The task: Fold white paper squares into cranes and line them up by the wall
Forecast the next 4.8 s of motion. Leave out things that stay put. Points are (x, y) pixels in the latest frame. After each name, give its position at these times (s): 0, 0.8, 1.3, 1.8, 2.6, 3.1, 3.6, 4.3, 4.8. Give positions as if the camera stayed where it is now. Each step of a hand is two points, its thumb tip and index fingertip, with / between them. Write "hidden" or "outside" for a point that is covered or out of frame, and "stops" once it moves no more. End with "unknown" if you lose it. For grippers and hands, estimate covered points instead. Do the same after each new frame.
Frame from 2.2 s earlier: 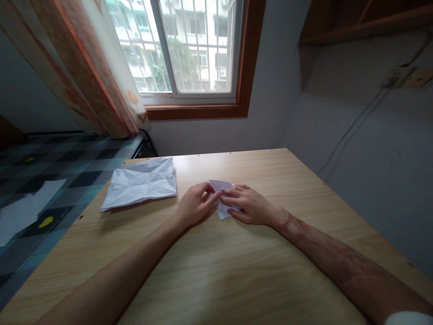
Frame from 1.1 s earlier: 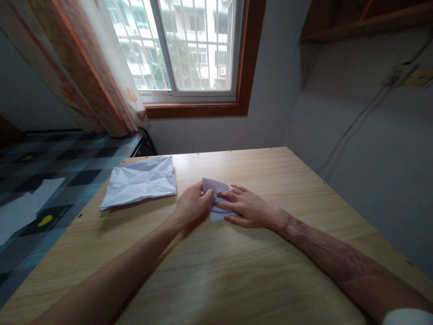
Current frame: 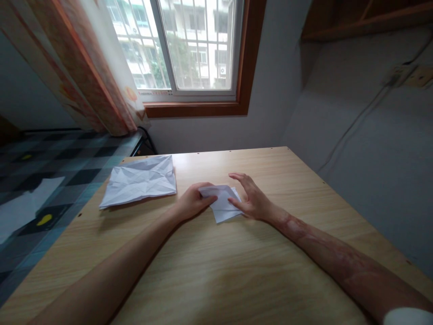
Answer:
folded white origami paper: (223, 202) (217, 207) (218, 208) (221, 204) (222, 203) (222, 201) (222, 198) (221, 196) (218, 193)
left hand: (218, 198)/(218, 195) (210, 184)/(213, 188) (216, 189)/(212, 193) (216, 191)/(209, 181) (218, 217)/(225, 199) (219, 213)/(224, 202) (218, 205)/(220, 200) (203, 215)/(217, 205) (218, 216)/(216, 201)
right hand: (231, 200)/(228, 180) (226, 210)/(218, 204) (227, 212)/(221, 206) (228, 208)/(226, 209) (235, 213)/(222, 200) (229, 214)/(224, 199) (231, 205)/(227, 191) (234, 199)/(228, 190) (234, 203)/(222, 188)

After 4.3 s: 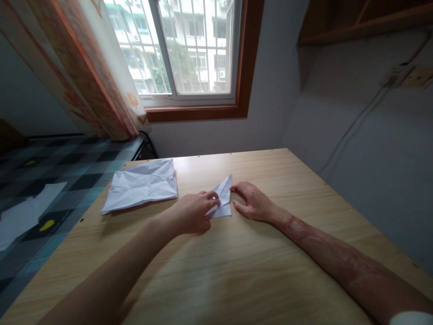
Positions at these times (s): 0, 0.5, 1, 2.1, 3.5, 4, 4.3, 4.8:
folded white origami paper: (223, 199) (220, 196) (222, 194) (216, 211) (226, 208) (228, 209) (228, 209) (228, 204)
left hand: (205, 219)/(219, 208) (220, 219)/(218, 204) (218, 215)/(221, 200) (217, 203)/(208, 192) (218, 203)/(215, 205) (220, 201)/(216, 206) (222, 201)/(216, 206) (216, 198)/(214, 205)
right hand: (236, 202)/(230, 192) (236, 205)/(223, 191) (239, 198)/(227, 190) (232, 205)/(224, 205) (230, 211)/(234, 209) (232, 201)/(239, 204) (232, 203)/(237, 205) (238, 198)/(237, 202)

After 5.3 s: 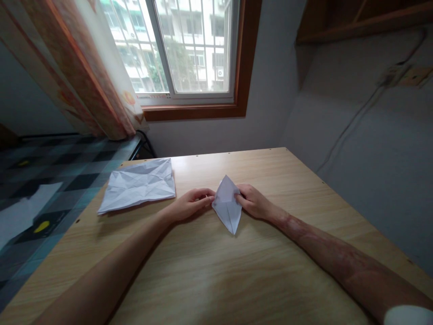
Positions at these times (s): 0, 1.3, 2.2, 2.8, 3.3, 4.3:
left hand: (215, 199)/(217, 204) (218, 203)/(212, 206) (223, 218)/(224, 204) (215, 204)/(221, 204) (216, 201)/(219, 203) (219, 204)/(220, 201)
right hand: (234, 195)/(238, 202) (230, 204)/(237, 205) (229, 204)/(230, 200) (228, 207)/(228, 200) (230, 201)/(230, 203) (230, 201)/(225, 200)

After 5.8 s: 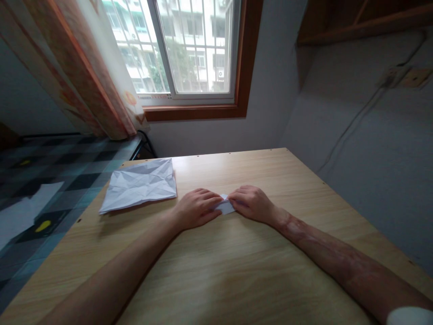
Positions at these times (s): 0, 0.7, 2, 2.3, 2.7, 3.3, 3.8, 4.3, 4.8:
left hand: (220, 213)/(224, 203) (219, 199)/(221, 196) (227, 217)/(226, 211) (223, 207)/(224, 209) (220, 205)/(225, 196) stops
right hand: (231, 202)/(228, 204) (232, 201)/(229, 190) (228, 218)/(229, 208) (231, 206)/(231, 207) (230, 205)/(226, 190) (230, 206)/(229, 205) (228, 210)/(229, 206) (229, 209)/(227, 207) (229, 201)/(228, 204)

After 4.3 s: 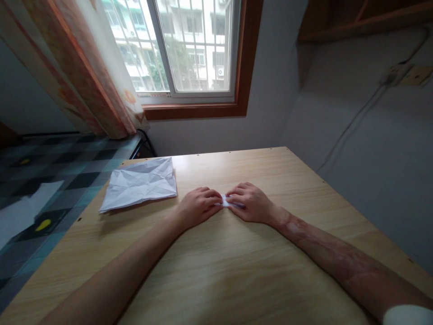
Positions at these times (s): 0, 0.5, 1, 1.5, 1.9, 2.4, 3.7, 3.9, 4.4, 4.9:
left hand: (222, 207)/(224, 206) (220, 205)/(224, 206) (219, 202)/(222, 204) (220, 204)/(225, 204) (221, 204)/(225, 205) (220, 203)/(223, 204) (223, 195)/(223, 195) (226, 197)/(223, 198) (227, 199)/(223, 198) (224, 195)/(224, 194)
right hand: (229, 208)/(227, 206) (229, 200)/(228, 203) (229, 204)/(234, 206) (229, 202)/(230, 204) (230, 204)/(233, 207) (230, 204)/(233, 207) (227, 197)/(233, 189) (226, 199)/(231, 193) (225, 198)/(231, 187) (227, 197)/(227, 196)

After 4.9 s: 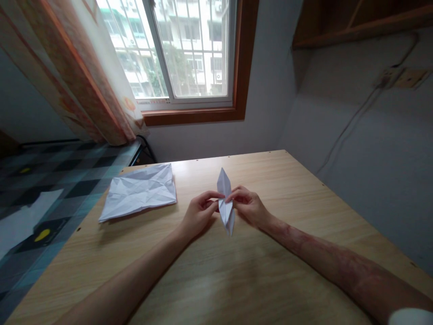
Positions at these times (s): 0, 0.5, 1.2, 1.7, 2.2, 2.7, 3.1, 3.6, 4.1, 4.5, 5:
folded white origami paper: (226, 201) (224, 204) (223, 204) (223, 200) (221, 199) (222, 199) (221, 200) (219, 198) (216, 196) (218, 196) (222, 198)
left hand: (224, 201)/(224, 200) (225, 203)/(222, 193) (222, 198)/(219, 201) (224, 199)/(219, 202) (222, 197)/(220, 202) (222, 195)/(222, 201) (221, 196)/(214, 186) (218, 195)/(213, 188) (214, 192)/(208, 186) (217, 193)/(211, 188) (222, 200)/(217, 186)
right hand: (227, 203)/(227, 202) (225, 203)/(222, 195) (222, 206)/(223, 204) (224, 205)/(225, 188) (225, 209)/(223, 189) (227, 201)/(222, 193) (225, 207)/(222, 195) (224, 208)/(222, 195) (222, 211)/(223, 205) (224, 205)/(228, 206) (226, 202)/(227, 200)

